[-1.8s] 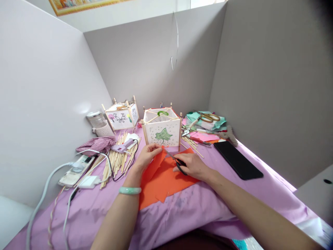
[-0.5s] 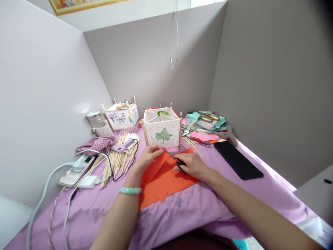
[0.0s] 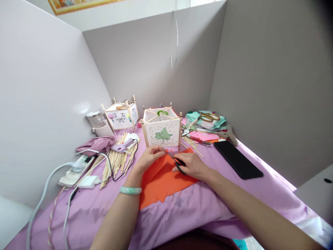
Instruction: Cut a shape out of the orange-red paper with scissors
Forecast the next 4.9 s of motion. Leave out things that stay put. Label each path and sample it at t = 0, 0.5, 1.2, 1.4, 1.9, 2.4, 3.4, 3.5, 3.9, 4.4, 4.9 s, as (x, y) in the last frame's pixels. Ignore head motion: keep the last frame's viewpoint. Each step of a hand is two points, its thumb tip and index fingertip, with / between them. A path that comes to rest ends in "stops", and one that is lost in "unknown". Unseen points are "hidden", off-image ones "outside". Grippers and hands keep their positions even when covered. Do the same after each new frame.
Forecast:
left hand: (167, 153)/(166, 155) (167, 153)/(166, 155) (163, 149)/(162, 150) (163, 149)/(162, 150) (163, 149)/(162, 150) (165, 151)/(164, 153) (166, 153)/(165, 154) (166, 153)/(165, 155) (166, 153)/(164, 155) (162, 148)/(162, 150) (163, 149)/(162, 150)

